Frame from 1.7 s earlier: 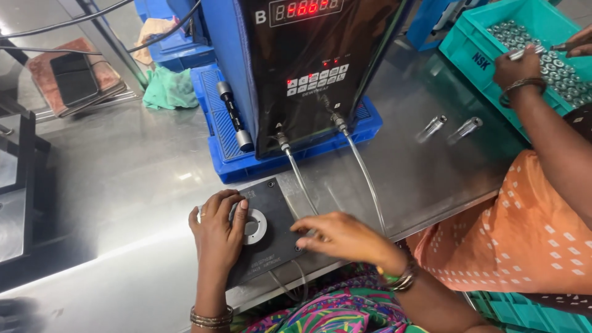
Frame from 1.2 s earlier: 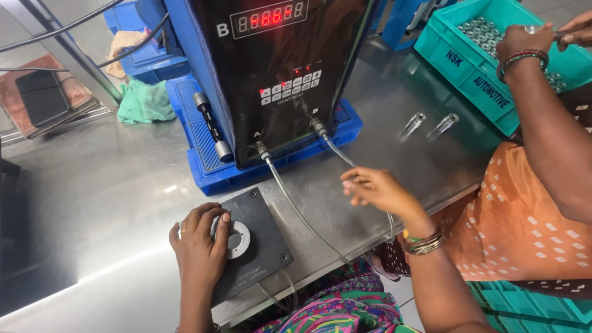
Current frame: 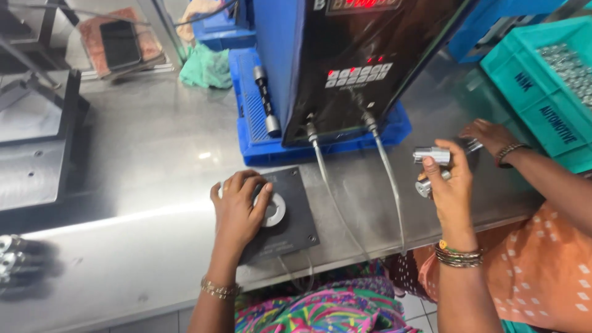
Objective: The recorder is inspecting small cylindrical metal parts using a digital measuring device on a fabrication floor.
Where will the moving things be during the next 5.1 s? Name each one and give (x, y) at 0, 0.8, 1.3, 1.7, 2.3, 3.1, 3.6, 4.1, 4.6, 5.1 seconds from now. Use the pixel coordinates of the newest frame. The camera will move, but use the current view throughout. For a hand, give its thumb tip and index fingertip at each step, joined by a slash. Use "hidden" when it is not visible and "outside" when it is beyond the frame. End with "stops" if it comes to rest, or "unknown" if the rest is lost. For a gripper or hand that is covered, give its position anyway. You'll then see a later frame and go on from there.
cylindrical metal spacer: (432, 155) (260, 207) (263, 204) (264, 200) (284, 207) (240, 201) (108, 238) (53, 259) stops
cylindrical metal spacer: (431, 183) hidden hidden (385, 201) hidden hidden hidden (331, 215) (358, 200) (342, 194)
cylindrical metal spacer: (473, 146) (473, 146) (473, 146) (473, 146) (422, 160) (297, 208) (262, 219) (272, 215) (280, 208) (282, 208)
left hand: (270, 187)/(264, 184) (238, 181)/(254, 181) (214, 189)/(230, 178) (232, 197)/(218, 185) (309, 220)/(280, 190) (274, 184)/(250, 179) (131, 232)/(109, 225) (297, 206)/(273, 193) (275, 222)/(293, 211) (302, 208)/(278, 201)
right hand: (419, 161)/(429, 147) (268, 219)/(247, 195) (287, 224)/(255, 186) (360, 193)/(359, 164) (411, 163)/(428, 152) (296, 217)/(297, 189) (277, 222)/(262, 199) (310, 193)/(301, 181) (355, 173)/(345, 184) (351, 178)/(348, 180)

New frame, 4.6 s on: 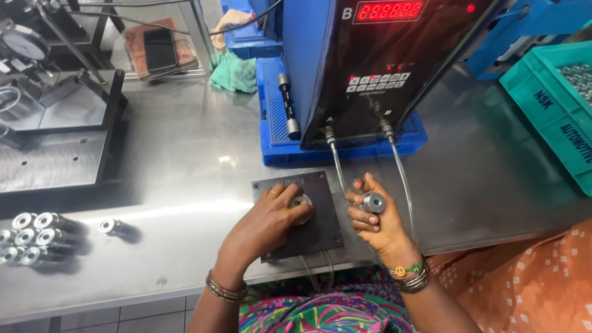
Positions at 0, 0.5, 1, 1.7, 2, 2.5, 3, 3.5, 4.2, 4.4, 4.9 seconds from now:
cylindrical metal spacer: (373, 203) (357, 195) (295, 206) (283, 211) (289, 210) (301, 208) (301, 208) (300, 211) (198, 187) (184, 221) (195, 210)
cylindrical metal spacer: (299, 203) (300, 203) (194, 188) (110, 232) stops
left hand: (291, 220)/(309, 210) (317, 208)/(294, 200) (212, 181)/(196, 187) (272, 188)/(260, 179) (302, 187)/(289, 175) (310, 210)/(307, 191) (319, 210)/(309, 202) (304, 226)/(311, 206) (216, 178)/(200, 189) (200, 215)/(184, 224) (209, 204)/(191, 212)
right hand: (370, 177)/(360, 187) (367, 181)/(363, 183) (283, 215)/(287, 203) (289, 222)/(279, 196) (287, 226)/(279, 201) (418, 169)/(423, 162) (382, 214)/(391, 193) (383, 211)/(392, 193) (383, 207)/(392, 191) (382, 207)/(392, 191) (456, 174)/(489, 156)

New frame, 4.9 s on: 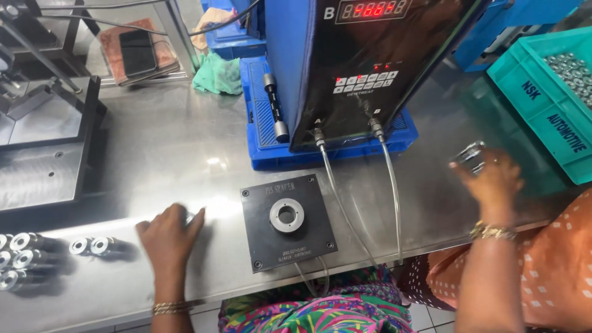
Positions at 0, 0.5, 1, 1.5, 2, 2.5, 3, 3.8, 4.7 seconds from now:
cylindrical metal spacer: (189, 218) (120, 238) stops
cylindrical metal spacer: (469, 153) (444, 159) (319, 200) (261, 215) (272, 210) (284, 209) (286, 213) (292, 214) (280, 199)
cylindrical metal spacer: (477, 166) (434, 185) (371, 211) hidden hidden hidden (320, 242) (334, 215) (324, 198)
left hand: (203, 211)/(185, 220) (230, 201)/(221, 191) (267, 195)/(275, 197) (261, 195)/(274, 196) (250, 195)/(270, 195) (251, 196)/(269, 193) (264, 197)/(276, 195) (295, 228)/(301, 206) (306, 198)/(284, 191)
right hand: (448, 168)/(480, 149) (441, 160)/(454, 148) (348, 204)/(350, 173) (289, 225)/(268, 199) (295, 237)/(269, 193) (284, 232)/(274, 205) (294, 250)/(275, 198) (335, 199)/(336, 204) (313, 208)/(316, 192)

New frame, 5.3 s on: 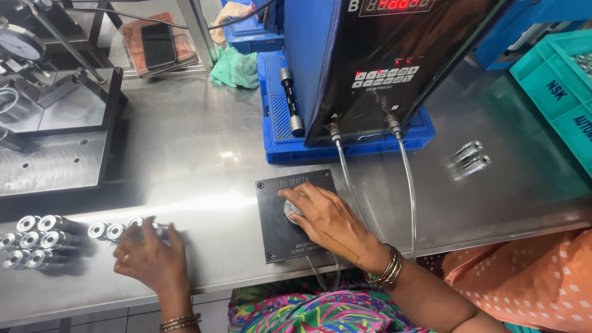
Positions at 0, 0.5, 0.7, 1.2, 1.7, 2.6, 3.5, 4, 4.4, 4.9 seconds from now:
cylindrical metal spacer: (295, 207) (306, 207) (309, 204) (310, 206) (307, 205) (159, 225) hidden hidden hidden hidden
cylindrical metal spacer: (466, 152) (466, 152) (466, 152) (458, 163) (446, 165) (285, 209) (294, 211) (306, 208) (308, 215) (281, 189)
cylindrical metal spacer: (474, 166) (474, 166) (468, 169) (454, 178) (441, 186) hidden (378, 206) (375, 194) (370, 193) (327, 206)
left hand: (181, 226)/(160, 223) (312, 204)/(295, 192) (325, 209)/(307, 193) (307, 217)/(314, 192) (324, 207)/(304, 199) (168, 219)/(151, 230) (322, 211)/(298, 191) (297, 216)/(318, 200) (316, 219)/(314, 202) (307, 183)/(285, 175)
right hand: (292, 219)/(282, 192) (365, 169)/(377, 147) (458, 156)/(487, 130) (445, 167)/(461, 152) (431, 162)/(440, 140) (301, 218)/(289, 188) (380, 161)/(360, 175) (380, 171)/(376, 176) (374, 182)/(374, 176) (314, 214)/(316, 198)

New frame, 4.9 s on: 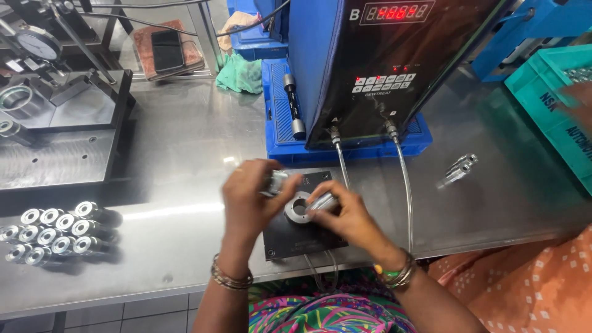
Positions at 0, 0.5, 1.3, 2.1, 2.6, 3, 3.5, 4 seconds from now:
cylindrical metal spacer: (276, 183) (142, 234) (101, 238) stops
cylindrical metal spacer: (321, 203) (296, 204) (300, 206) (304, 204) (305, 210) (302, 205) (219, 189) hidden
cylindrical metal spacer: (464, 163) (464, 163) (464, 163) (464, 163) (442, 180) (431, 178) (304, 210) (276, 211)
cylindrical metal spacer: (455, 175) (455, 175) (455, 175) (455, 175) (440, 186) (429, 195) hidden hidden
left hand: (302, 182)/(282, 174) (161, 226)/(144, 237) (292, 182)/(289, 175) (317, 206)/(305, 193) (305, 221)/(314, 204) (317, 207)/(300, 198) (234, 181)/(217, 187) (161, 212)/(140, 206)
right hand: (309, 214)/(312, 198) (288, 217)/(283, 194) (297, 217)/(290, 187) (447, 152)/(469, 136) (429, 181)/(440, 169) (419, 175)/(428, 163) (298, 223)/(290, 191) (296, 222)/(271, 197)

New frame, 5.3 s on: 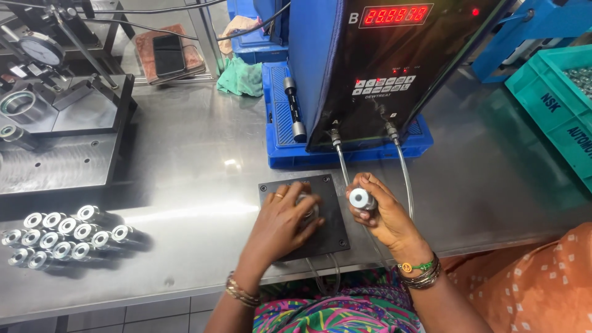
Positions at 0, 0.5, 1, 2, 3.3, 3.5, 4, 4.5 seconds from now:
cylindrical metal spacer: (307, 207) (306, 206) (252, 180) (137, 232) stops
cylindrical metal spacer: (362, 199) (359, 194) (306, 207) (308, 206) (307, 205) (302, 208) (205, 201) hidden
cylindrical metal spacer: hidden hidden hidden (457, 163) (432, 168) (442, 169) (292, 210) (291, 207)
pair of cylindrical metal spacers: hidden hidden hidden (462, 178) (431, 191) (440, 194) hidden hidden
left hand: (318, 222)/(319, 206) (321, 217)/(312, 196) (279, 172)/(258, 173) (328, 213)/(307, 196) (322, 216)/(307, 193) (317, 211)/(298, 204) (223, 193)/(206, 200) (185, 201)/(172, 199)
right hand: (365, 179)/(358, 184) (352, 196)/(354, 177) (297, 217)/(297, 197) (388, 156)/(398, 143) (423, 173)/(433, 161) (435, 172)/(446, 158) (303, 218)/(288, 198) (311, 223)/(274, 199)

